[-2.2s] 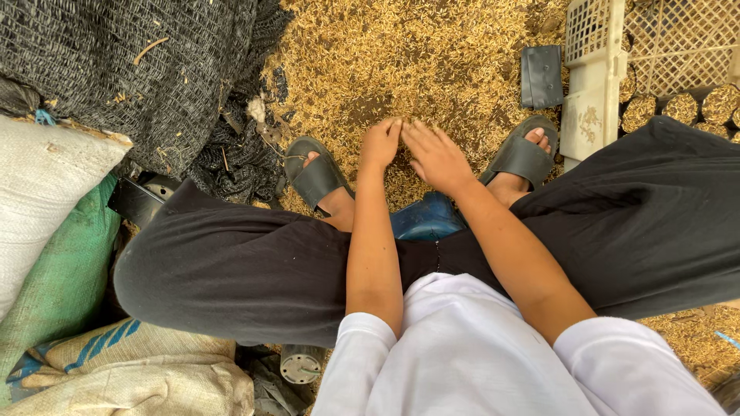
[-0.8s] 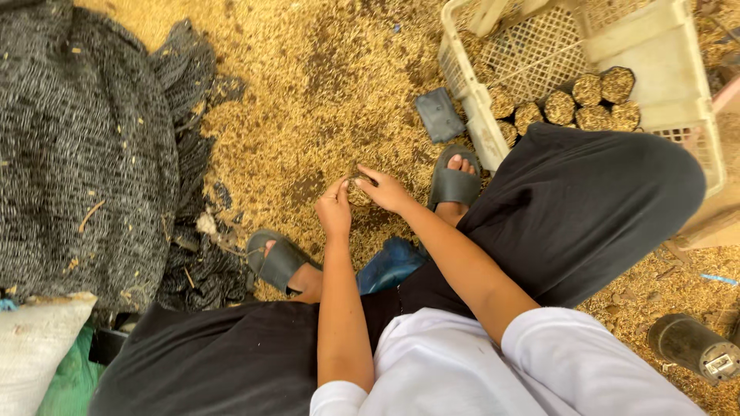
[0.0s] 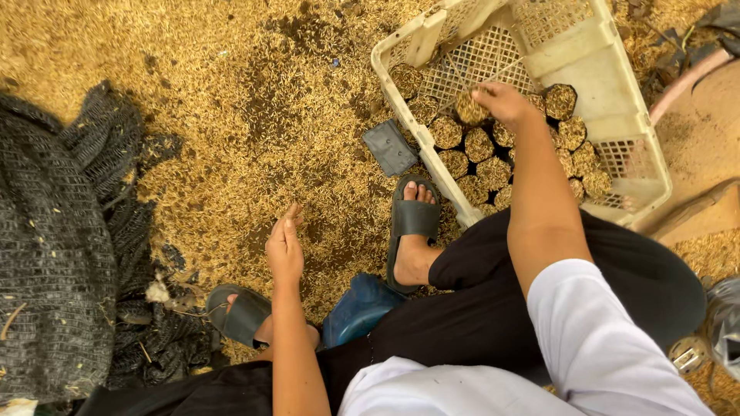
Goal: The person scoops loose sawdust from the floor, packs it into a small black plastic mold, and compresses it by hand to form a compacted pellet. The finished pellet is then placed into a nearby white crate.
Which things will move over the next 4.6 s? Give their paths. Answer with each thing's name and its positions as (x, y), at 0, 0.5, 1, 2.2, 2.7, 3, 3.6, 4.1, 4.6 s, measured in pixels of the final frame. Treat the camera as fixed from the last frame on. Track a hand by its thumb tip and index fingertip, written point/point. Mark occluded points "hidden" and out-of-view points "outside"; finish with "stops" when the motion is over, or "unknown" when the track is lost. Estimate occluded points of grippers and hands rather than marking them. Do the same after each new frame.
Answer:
small black plastic bag packed with husks: (471, 107) (463, 120) hidden (459, 120) stops
small black plastic bag mold: (390, 148) (390, 148) (390, 148) (295, 179) (271, 199) (277, 195) (278, 188) (262, 192) (238, 185)
left hand: (288, 219)/(293, 204) (301, 224)/(306, 213) (300, 220)/(286, 210) (298, 190)/(301, 184) (276, 196)/(263, 190) (285, 191)/(284, 183) (287, 191)/(277, 172) (275, 194)/(242, 175) (269, 195)/(222, 179)
right hand: (469, 97)/(467, 92) (457, 120)/(450, 108) (413, 49)/(419, 54) (311, 176)/(306, 167) (292, 186)/(300, 182) (293, 196)/(303, 192) (296, 193)/(301, 191) (283, 195)/(280, 182) (276, 195)/(275, 190)

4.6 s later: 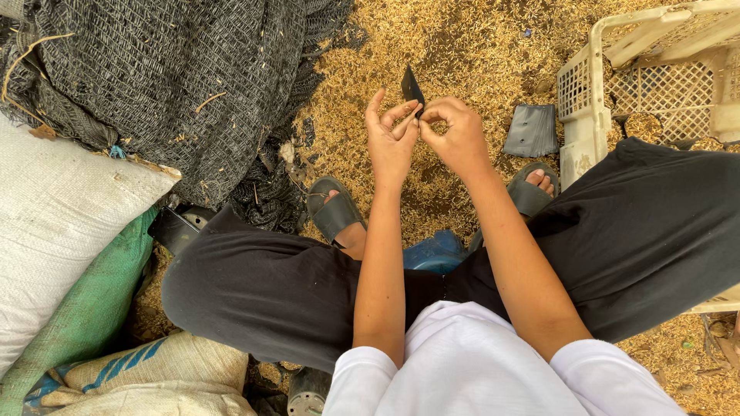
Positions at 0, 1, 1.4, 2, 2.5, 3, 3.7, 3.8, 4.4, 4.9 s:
small black plastic bag mold: (413, 92) (419, 120) (416, 111) (421, 106) (417, 120) (416, 127) (416, 133) (418, 134) (426, 126) (421, 132)
left hand: (413, 123)/(381, 91) (418, 122)/(408, 104) (408, 121)/(405, 111) (396, 121)/(397, 112) (390, 135)/(391, 118) (389, 136)/(392, 115) (410, 135)/(378, 119) (407, 139)/(382, 121) (418, 133)/(402, 101) (400, 128)/(399, 125)
right hand: (423, 124)/(425, 119) (429, 115)/(430, 116) (425, 115)/(433, 108) (446, 106)/(453, 98) (442, 116)/(447, 108) (444, 126)/(441, 116) (424, 134)/(425, 121) (427, 133)/(431, 121) (433, 116)/(434, 102) (435, 122)/(434, 114)

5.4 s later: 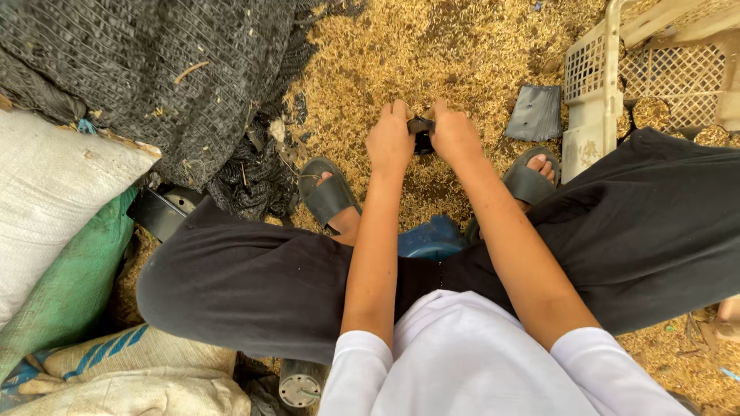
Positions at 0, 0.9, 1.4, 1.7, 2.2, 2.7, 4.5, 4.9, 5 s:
small black plastic bag mold: (421, 134) (376, 157) (346, 159) (355, 148) (411, 138) (413, 136) (396, 130) (387, 141) (386, 142)
left hand: (405, 130)/(401, 117) (356, 161)/(361, 152) (335, 166)/(338, 153) (343, 156)/(342, 139) (403, 154)/(403, 127) (414, 151)/(408, 118) (393, 148)/(383, 119) (386, 152)/(373, 126) (384, 150)/(370, 128)
right hand: (435, 134)/(436, 115) (489, 77)/(510, 53) (391, 86)/(393, 64) (421, 200)/(393, 171) (415, 122)/(434, 112) (438, 128)/(432, 127) (427, 126)/(435, 120) (548, 47)/(558, 37) (528, 63)/(549, 49)

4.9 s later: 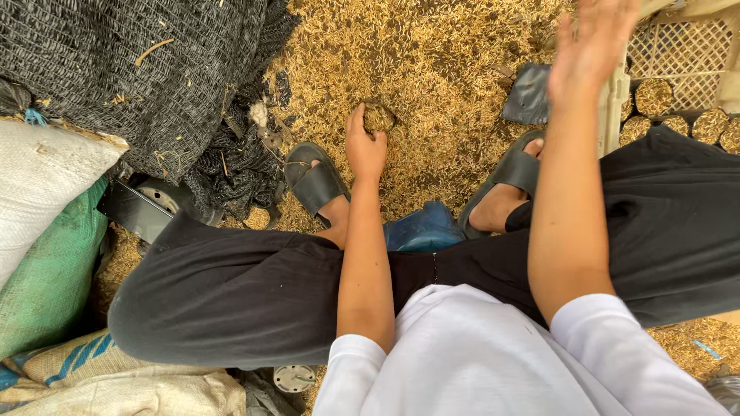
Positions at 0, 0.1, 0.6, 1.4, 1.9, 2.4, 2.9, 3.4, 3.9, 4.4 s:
small black plastic bag mold: (377, 119) (375, 119) (379, 122) (396, 123) (388, 125) (392, 128) (396, 128) (355, 130) (401, 129) (408, 130)
left hand: (376, 131)/(362, 102) (374, 128)/(359, 104) (370, 132)/(364, 109) (395, 135)/(390, 111) (384, 132)/(377, 113) (401, 139)/(407, 154) (389, 120)/(376, 108) (330, 121)/(331, 119) (391, 136)/(379, 129) (398, 128)/(391, 116)
right hand: (551, 17)/(563, 6) (529, 35)/(551, 18) (415, 157)/(401, 141) (413, 125)/(406, 107) (408, 132)/(389, 120) (396, 140)/(392, 138) (413, 100)/(408, 75) (392, 186)/(368, 174) (414, 115)/(411, 122) (423, 147)/(426, 117)

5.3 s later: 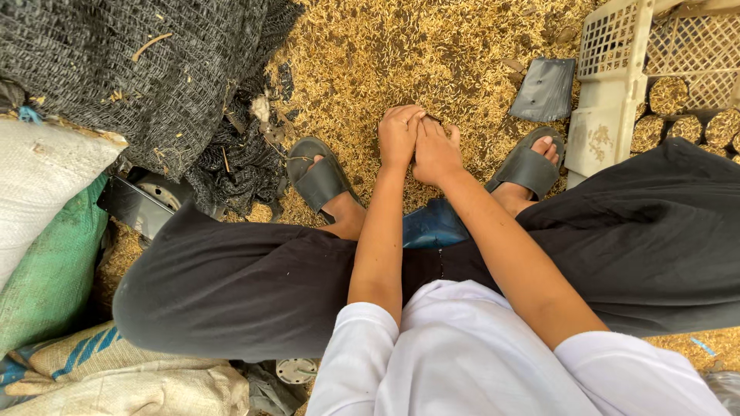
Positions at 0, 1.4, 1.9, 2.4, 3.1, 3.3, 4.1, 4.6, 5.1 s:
small black plastic bag mold: (429, 122) (401, 118) (410, 128) (417, 128) (419, 132) (413, 134) (402, 129) (410, 133) (412, 130)
left hand: (422, 110)/(422, 106) (395, 109)/(399, 124) (396, 112)/(390, 125) (411, 129)/(408, 132) (403, 140)/(407, 115) (396, 121)/(394, 111) (399, 129)/(398, 139) (406, 126)/(394, 99) (404, 114)/(409, 105)
right hand: (417, 168)/(421, 119) (415, 119)/(411, 101) (432, 154)/(409, 129) (431, 154)/(416, 135) (434, 133)/(434, 111) (439, 139)/(442, 126) (417, 155)/(403, 133) (436, 144)/(470, 116) (418, 157)/(430, 151)

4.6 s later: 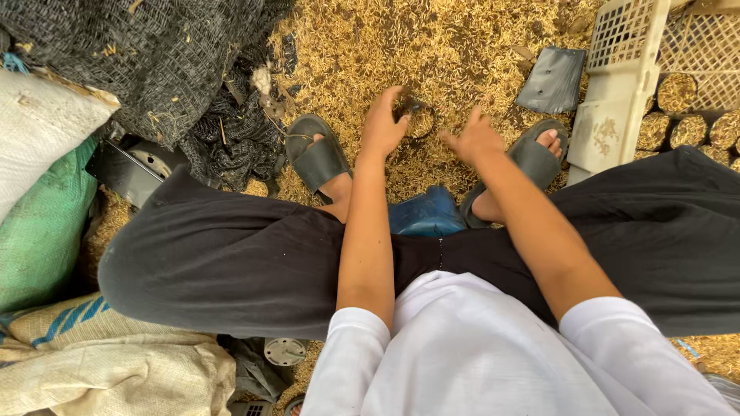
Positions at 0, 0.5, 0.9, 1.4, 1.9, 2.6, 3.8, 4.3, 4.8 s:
left hand: (411, 113)/(400, 84) (409, 100)/(414, 92) (379, 99)/(369, 87) (394, 147)/(391, 133) (398, 164)/(392, 150) (385, 105)/(377, 85) (409, 100)/(404, 108) (420, 90)/(407, 74) (409, 104)/(407, 88)
right hand: (440, 134)/(475, 107) (420, 146)/(432, 141) (435, 97)/(443, 89) (409, 148)/(434, 132) (400, 152)/(404, 143) (417, 116)/(425, 86) (392, 164)/(408, 103) (436, 95)/(435, 93) (408, 107)/(418, 91)

